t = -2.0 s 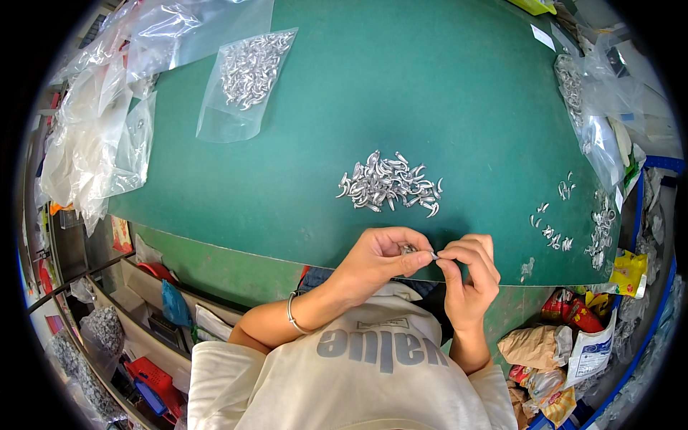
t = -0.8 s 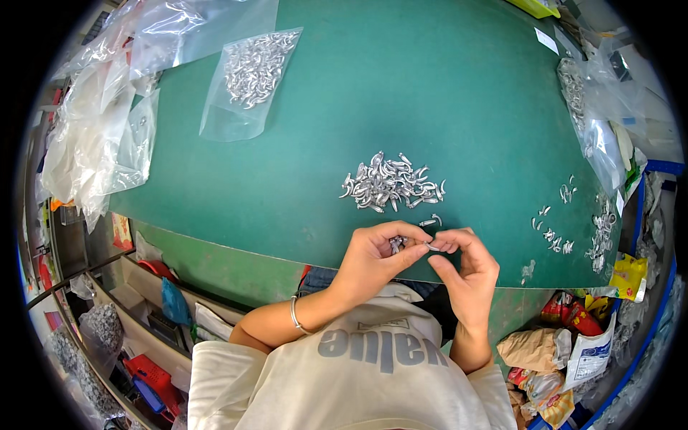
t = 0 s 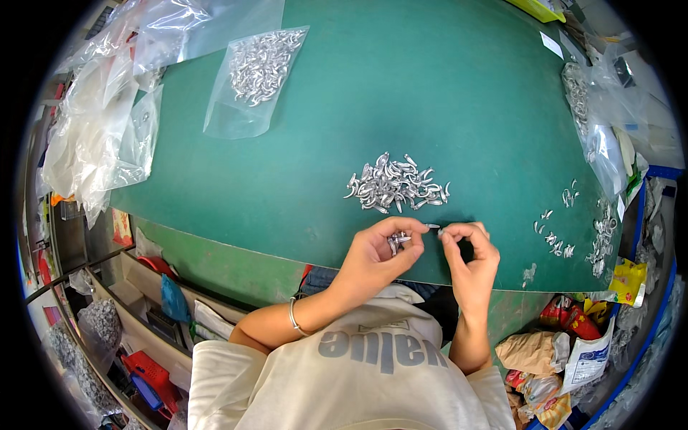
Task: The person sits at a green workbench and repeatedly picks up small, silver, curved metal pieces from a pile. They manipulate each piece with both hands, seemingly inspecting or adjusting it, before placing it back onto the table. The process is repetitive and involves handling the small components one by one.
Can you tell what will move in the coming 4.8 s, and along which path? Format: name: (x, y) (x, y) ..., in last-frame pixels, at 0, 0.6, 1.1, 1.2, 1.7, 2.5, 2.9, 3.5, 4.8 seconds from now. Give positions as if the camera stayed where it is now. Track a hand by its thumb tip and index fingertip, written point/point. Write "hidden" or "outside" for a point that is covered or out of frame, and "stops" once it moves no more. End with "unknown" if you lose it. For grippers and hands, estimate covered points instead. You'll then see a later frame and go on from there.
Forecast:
handful of silver metal pieces: (398, 241) (401, 250) (395, 241) (396, 242) (401, 250) (403, 260) (404, 270) (401, 271) (247, 145)
small curved silver metal piece: (440, 232) (429, 255) hidden hidden hidden hidden hidden hidden hidden
small curved silver metal piece: (432, 226) (432, 226) (437, 227) (432, 236) (432, 251) (434, 268) (436, 281) (436, 282) hidden
left hand: (419, 252)/(426, 239) (424, 259)/(421, 256) (413, 246)/(416, 241) (419, 248)/(424, 236) (422, 257)/(427, 252) (427, 273)/(433, 266) (426, 285)/(437, 273) (425, 287)/(437, 274) (236, 134)/(239, 121)
right hand: (443, 238)/(448, 233) (429, 264)/(434, 255) (440, 235)/(445, 232) (438, 242)/(442, 239) (437, 253)/(441, 249) (433, 274)/(440, 266) (432, 282)/(443, 276) (438, 277)/(447, 274) (433, 206)/(434, 203)

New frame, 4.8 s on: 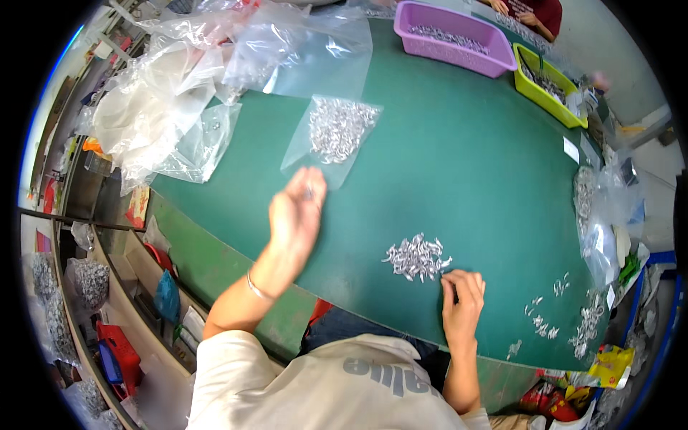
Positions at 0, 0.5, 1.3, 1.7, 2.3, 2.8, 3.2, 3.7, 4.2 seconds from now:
small curved silver metal piece: hidden (453, 302) (441, 319) (421, 311) hidden hidden hidden hidden hidden
small curved silver metal piece: hidden hidden (458, 287) (454, 288) (450, 298) (444, 317) (443, 317) (442, 313) hidden
small curved silver metal piece: hidden hidden (456, 289) (456, 289) (456, 289) (456, 289) (452, 296) (454, 304) (446, 311)
left hand: (304, 181)/(307, 170) (418, 307)/(430, 281) (431, 317)/(432, 316) (420, 303)/(428, 305) (432, 310)/(441, 297) (435, 311)/(439, 316) (433, 320)/(439, 314) (430, 320)/(438, 309) (437, 313)/(438, 317)
right hand: (447, 280)/(448, 278) (461, 295)/(461, 287) (441, 320)/(444, 313) (456, 298)/(463, 292) (454, 304)/(459, 302) (441, 318)/(444, 316) (450, 304)/(457, 296) (451, 315)/(454, 312) (448, 315)/(454, 311)

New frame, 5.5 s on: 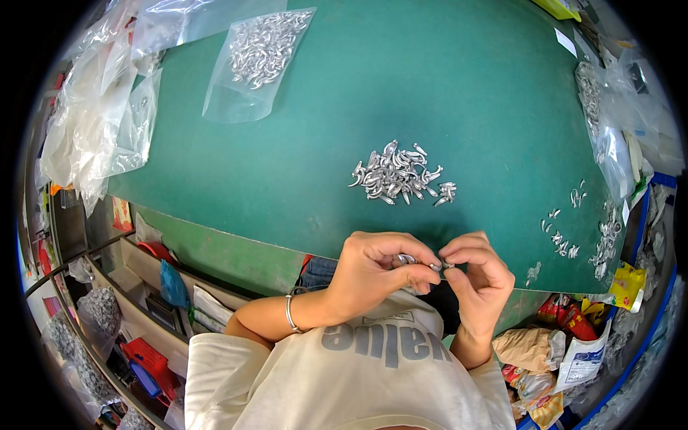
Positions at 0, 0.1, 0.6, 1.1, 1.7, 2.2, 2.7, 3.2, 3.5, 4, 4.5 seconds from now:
small curved silver metal piece: (446, 266) (441, 270) (439, 277) (447, 288) (450, 292) (450, 298) (450, 306) (442, 308) (438, 306) (441, 300) (440, 301)
handful of silver metal pieces: (404, 259) (404, 260) (411, 265) (422, 272) (418, 272) (418, 277) (427, 283) (425, 284) (424, 282) stops
left hand: (429, 273)/(431, 265) (430, 274)/(433, 267) (433, 280)/(441, 272) (438, 291)/(451, 281) (440, 288)/(450, 286) (439, 296)/(449, 289) (447, 306)/(463, 292) (447, 308)/(462, 296) (446, 305)/(458, 295) (447, 292)/(461, 292) (448, 305)/(461, 294)
right hand: (436, 271)/(448, 259) (432, 276)/(445, 262) (434, 279)/(448, 269) (447, 281)/(459, 278) (464, 292)/(463, 277) (454, 297)/(469, 281) (460, 302)/(477, 283) (461, 299)/(467, 285) (465, 290)/(467, 280) (466, 292)/(473, 282) (464, 296)/(472, 290)

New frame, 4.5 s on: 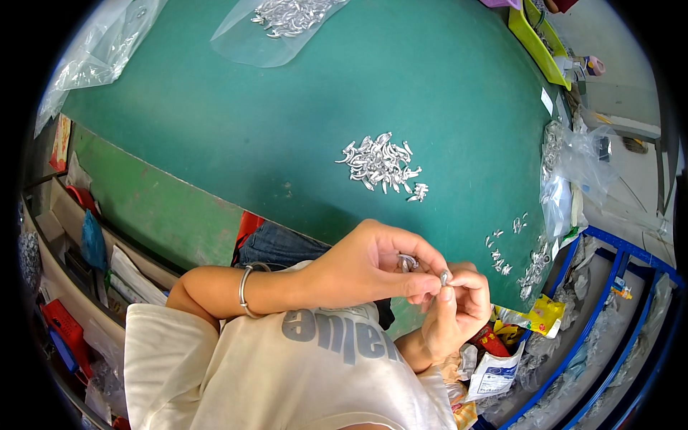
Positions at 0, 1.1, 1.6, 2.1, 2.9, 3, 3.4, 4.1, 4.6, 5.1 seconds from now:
small curved silver metal piece: (444, 277) (443, 280) (437, 276) (433, 260) hidden hidden hidden hidden hidden hidden
handful of silver metal pieces: (407, 262) (406, 262) (398, 256) (392, 244) (384, 234) (383, 233) (380, 229) (378, 225) (377, 223) (385, 250)
small curved silver metal piece: hidden hidden hidden hidden (420, 194) (423, 198) (413, 237) (389, 235) hidden hidden
small curved silver metal piece: hidden hidden hidden hidden (416, 200) (416, 200) (416, 200) (417, 200) (411, 232) hidden
left hand: (432, 288)/(442, 279) (431, 293)/(439, 282) (425, 278)/(439, 269) (418, 269)/(429, 252) (399, 237)/(401, 247) (396, 237)/(402, 241) (409, 249)/(416, 232) (398, 236)/(403, 240) (406, 241)/(411, 223) (393, 229)/(391, 243)
right hand: (439, 283)/(445, 279) (435, 285)/(440, 279) (435, 279)/(447, 276) (424, 262)/(453, 252) (421, 201)/(428, 196) (426, 205)/(432, 201) (419, 235)/(421, 231) (409, 208)/(428, 206) (415, 237)/(418, 235) (411, 202)/(426, 197)

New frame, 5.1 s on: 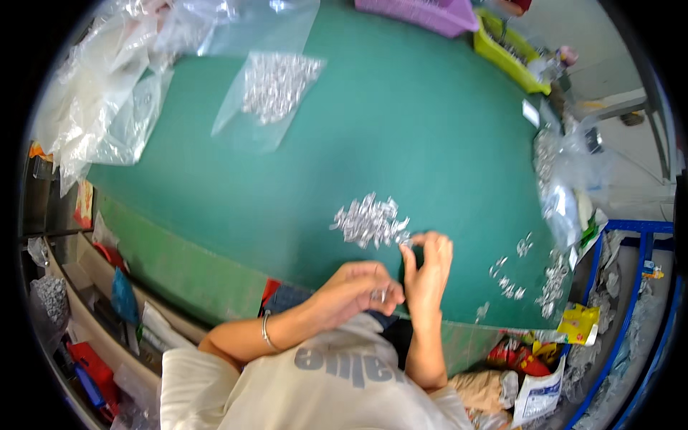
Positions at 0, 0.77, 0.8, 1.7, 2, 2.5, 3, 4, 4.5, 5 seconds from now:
left hand: (384, 277)/(384, 289) (397, 258)/(399, 257) (394, 256)/(396, 257) (365, 246)/(369, 238) (372, 219)/(379, 205) (400, 224)/(401, 206) (406, 238)/(404, 225) (377, 240)/(381, 230) (349, 224)/(351, 224) (347, 227)/(353, 218)
right hand: (406, 248)/(419, 241) (395, 251)/(393, 248) (391, 247)/(387, 246) (379, 220)/(384, 212) (374, 236)/(377, 240) (421, 231)/(419, 232) (420, 230)/(415, 237) (402, 246)/(395, 251) (377, 244)/(393, 231) (375, 249)/(379, 244)

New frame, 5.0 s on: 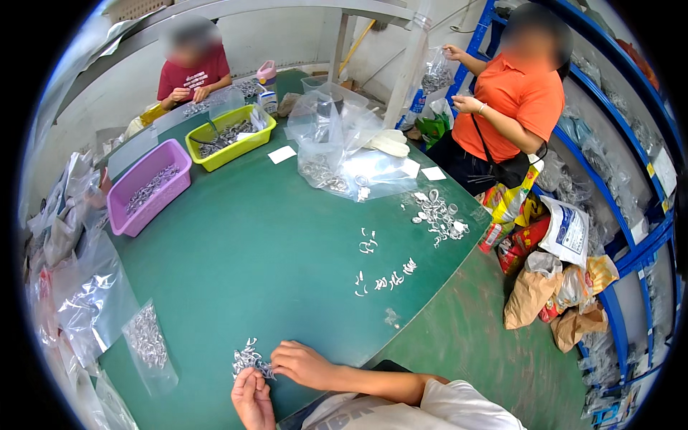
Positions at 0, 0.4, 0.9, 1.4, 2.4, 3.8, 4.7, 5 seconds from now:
small curved silver metal piece: hidden hidden hidden hidden hidden (275, 369) (278, 373) (264, 385)
left hand: (250, 376)/(249, 367) (270, 371)/(265, 363) (273, 366)/(271, 362) (271, 366)/(269, 361) (269, 369)/(269, 369) (275, 375)/(266, 366) (275, 376)/(276, 377) (252, 384)/(263, 389)

